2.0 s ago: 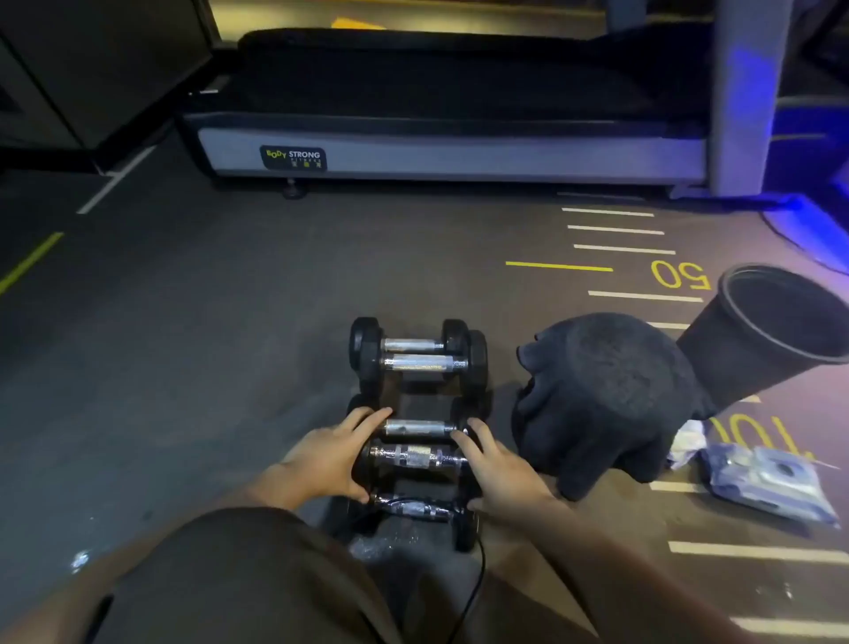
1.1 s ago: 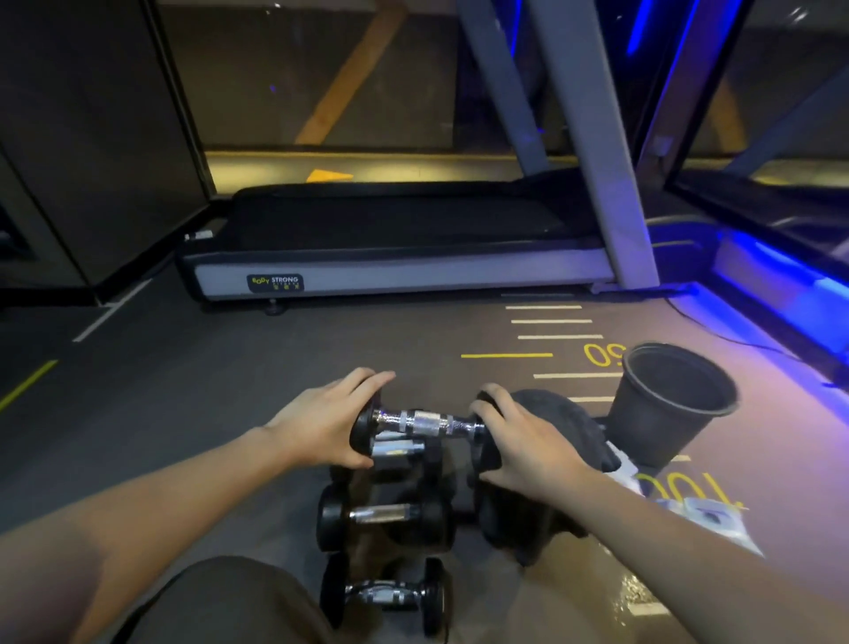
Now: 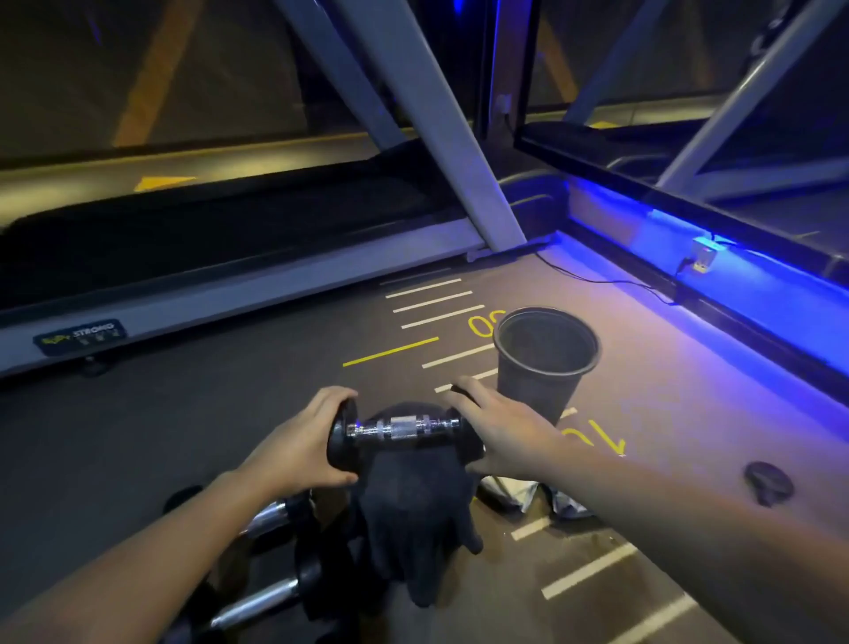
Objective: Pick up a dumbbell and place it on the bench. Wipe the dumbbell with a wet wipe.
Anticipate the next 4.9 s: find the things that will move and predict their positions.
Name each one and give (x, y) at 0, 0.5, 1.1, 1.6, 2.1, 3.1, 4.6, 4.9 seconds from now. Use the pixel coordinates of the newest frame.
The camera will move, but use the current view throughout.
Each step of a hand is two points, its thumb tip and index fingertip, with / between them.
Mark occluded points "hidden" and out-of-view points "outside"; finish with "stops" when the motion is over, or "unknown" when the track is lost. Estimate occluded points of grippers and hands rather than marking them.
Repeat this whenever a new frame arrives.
white wet wipe: hidden hidden hidden (502, 466) (505, 470) (506, 370) (373, 427) (371, 424)
left hand: (356, 480)/(359, 396) (369, 483)/(364, 386) (390, 443)/(373, 376) (390, 443)/(372, 373) (386, 433)/(376, 370) (383, 453)/(376, 366) (360, 480)/(349, 388) (361, 482)/(348, 389)
right hand: (469, 468)/(443, 395) (505, 472)/(501, 373) (501, 487)/(492, 417) (503, 493)/(491, 453) (503, 483)/(497, 468) (508, 404)/(502, 371) (364, 452)/(364, 410) (360, 457)/(364, 408)

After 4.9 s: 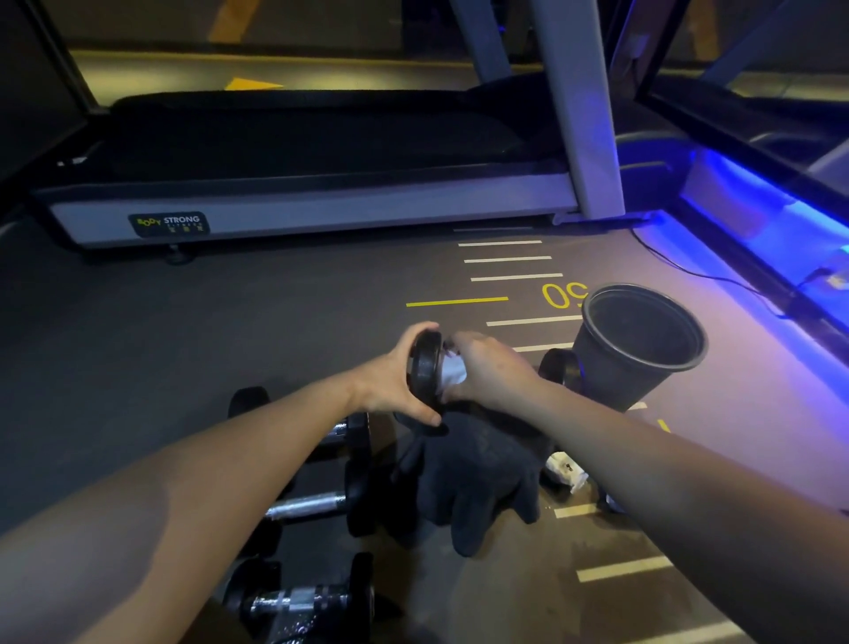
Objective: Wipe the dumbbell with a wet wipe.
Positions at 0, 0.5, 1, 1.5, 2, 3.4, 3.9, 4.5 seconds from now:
black dumbbell with ringed chrome handle: (494, 373) (492, 376) (492, 379) (493, 382) (476, 349) (496, 360) (489, 362) (485, 358)
white wet wipe: (454, 369) (457, 371) (450, 374) (467, 395) (462, 358) (481, 331) (462, 360) (459, 358)
left hand: (436, 424)/(436, 328) (437, 427)/(437, 329) (436, 427)/(434, 330) (440, 429)/(441, 333) (431, 364)/(443, 263) (465, 354)/(483, 267) (449, 354)/(464, 269) (446, 355)/(460, 271)
right hand: (439, 399)/(448, 351) (440, 392)/(449, 364) (443, 386)/(449, 358) (439, 398)/(456, 371) (429, 340)/(442, 326) (458, 335)/(470, 320) (439, 342)/(455, 325) (435, 340)/(454, 323)

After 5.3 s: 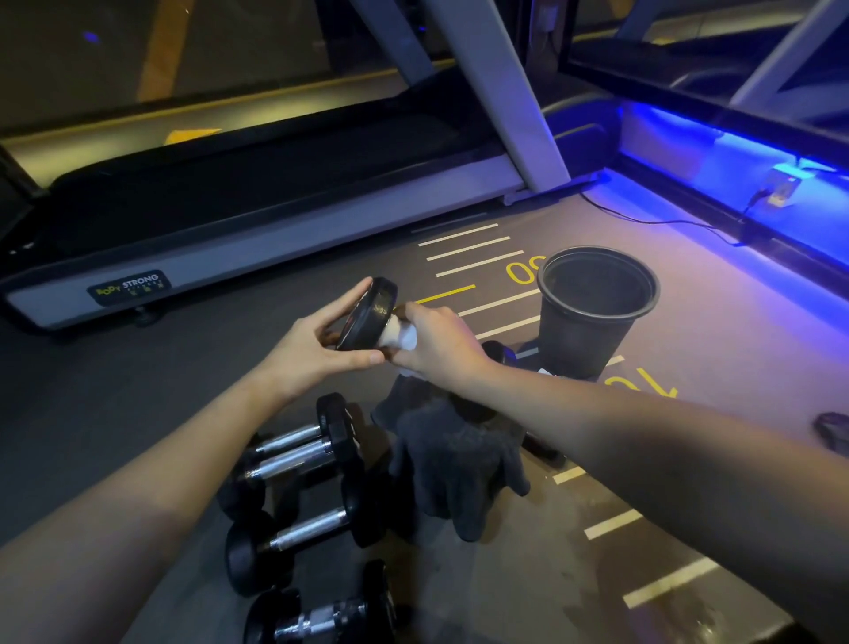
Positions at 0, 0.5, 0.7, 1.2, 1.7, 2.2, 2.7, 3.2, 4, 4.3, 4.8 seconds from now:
white wet wipe: (402, 337) (412, 342) (422, 345) (435, 358) (438, 352) (431, 346) (451, 366) (457, 377) (455, 383) (464, 387) (452, 385)
left hand: (375, 363)/(371, 282) (386, 367)/(382, 281) (391, 363)/(389, 278) (392, 363)/(388, 277) (399, 351)/(400, 267) (405, 351)/(406, 266) (392, 361)/(390, 273) stops
right hand: (382, 349)/(398, 320) (395, 355)/(415, 332) (413, 359)/(428, 341) (447, 373)/(453, 356) (437, 365)/(456, 354) (401, 348)/(420, 326) (445, 386)/(464, 358) (450, 362)/(442, 328) (449, 377)/(472, 354) (459, 391)/(462, 360) (449, 372)/(465, 344)

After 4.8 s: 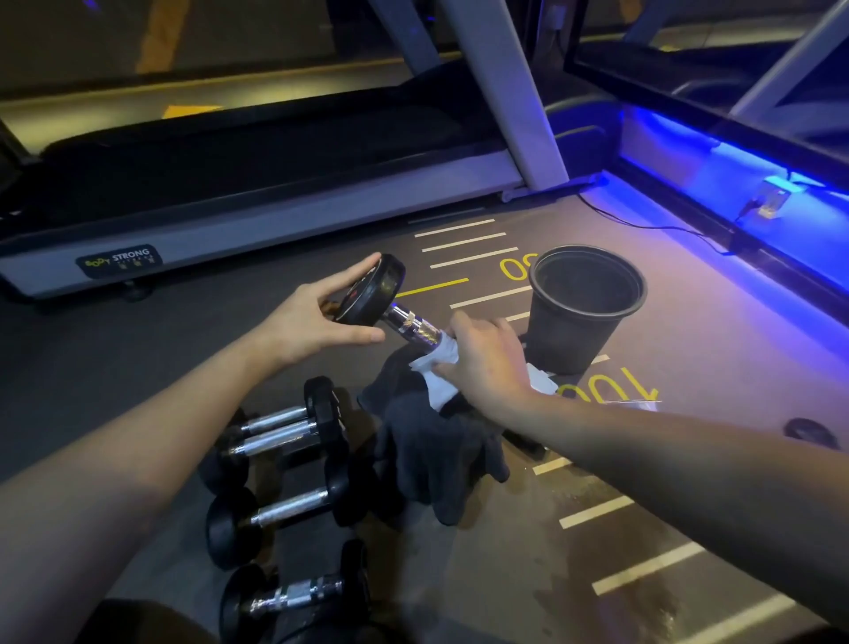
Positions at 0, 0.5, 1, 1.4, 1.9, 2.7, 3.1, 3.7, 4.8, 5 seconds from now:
black dumbbell with ringed chrome handle: (421, 333) (418, 333) (420, 333) (420, 333) (418, 334) (403, 340) (401, 344) (392, 355) (544, 396) (619, 428)
white wet wipe: (438, 369) (439, 367) (448, 360) (441, 364) (417, 349) (448, 351) (454, 351) (447, 349) (618, 389) (703, 434)
left hand: (382, 342)/(385, 257) (380, 348)/(378, 260) (374, 342)/(370, 260) (377, 344)/(376, 260) (378, 343)/(377, 259) (359, 365)/(349, 282) (354, 368)/(350, 277) (339, 390)/(337, 295) (495, 438)/(493, 339) (581, 472)/(580, 366)
right hand: (435, 356)/(453, 330) (434, 362)/(444, 334) (436, 363)/(443, 334) (429, 360)/(440, 336) (398, 342)/(417, 313) (443, 344)/(444, 322) (453, 351)/(458, 321) (449, 377)/(463, 339) (607, 430)/(619, 363) (681, 467)/(713, 410)

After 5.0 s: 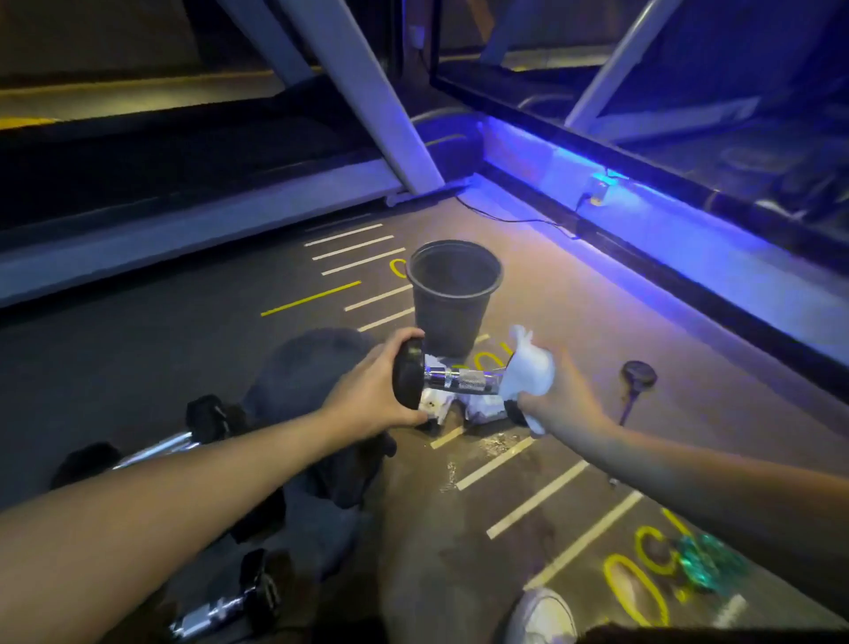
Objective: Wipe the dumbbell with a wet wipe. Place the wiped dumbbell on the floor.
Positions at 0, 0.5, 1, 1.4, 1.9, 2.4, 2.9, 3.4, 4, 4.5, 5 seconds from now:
black dumbbell with ringed chrome handle: (467, 381) (502, 440) (484, 457) (482, 465) stops
black dumbbell with ringed chrome handle: (202, 619) (202, 619) (202, 619) (202, 619) (202, 619) (202, 619) (202, 619) (202, 619) (210, 619) (212, 609) (176, 475)
white wet wipe: (527, 373) (552, 431) (523, 448) (519, 458) (509, 390) (328, 375) (149, 480) (212, 564) (229, 586) (229, 577) (205, 449)
left hand: (433, 421)/(426, 333) (473, 465)/(465, 398) (454, 479)/(450, 424) (448, 474)/(454, 430) (478, 424)/(484, 364) (258, 401)/(254, 320) (50, 542)/(40, 464) (138, 641)/(138, 574) outside/(155, 615) outside/(149, 617) (103, 543)/(90, 484)
right hand: (514, 402)/(532, 353) (552, 453)/(557, 415) (522, 469)/(529, 434) (522, 477)/(529, 445) (510, 413)/(511, 368) (318, 405)/(331, 342) (139, 513)/(153, 446) (203, 592)/(218, 533) (222, 625)/(231, 561) (226, 594)/(228, 564) (213, 477)/(200, 430)

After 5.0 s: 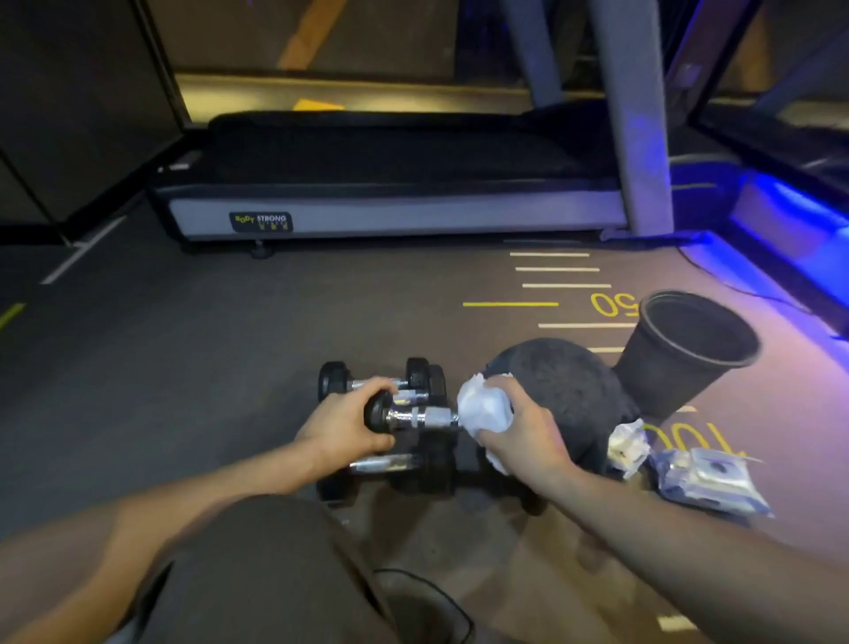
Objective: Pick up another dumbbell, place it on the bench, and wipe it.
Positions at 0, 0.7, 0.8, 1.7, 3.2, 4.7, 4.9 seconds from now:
black dumbbell with ringed chrome handle: (432, 417) (581, 353) (577, 351) (565, 355) (569, 328) (576, 335) (567, 343)
white wet wipe: (483, 409) (651, 350) (646, 345) (630, 356) (600, 335) (549, 353) (560, 354)
left hand: (392, 445)/(397, 397) (548, 364)/(557, 319) (544, 357)/(553, 315) (521, 385)/(530, 302) (546, 335)/(551, 263) (545, 346)/(557, 271) (536, 350)/(550, 274)
right hand: (483, 435)/(483, 392) (645, 373)/(653, 331) (639, 366)/(648, 327) (627, 375)/(636, 330) (597, 340)/(599, 312) (544, 333)/(556, 328) (539, 332)/(561, 328)

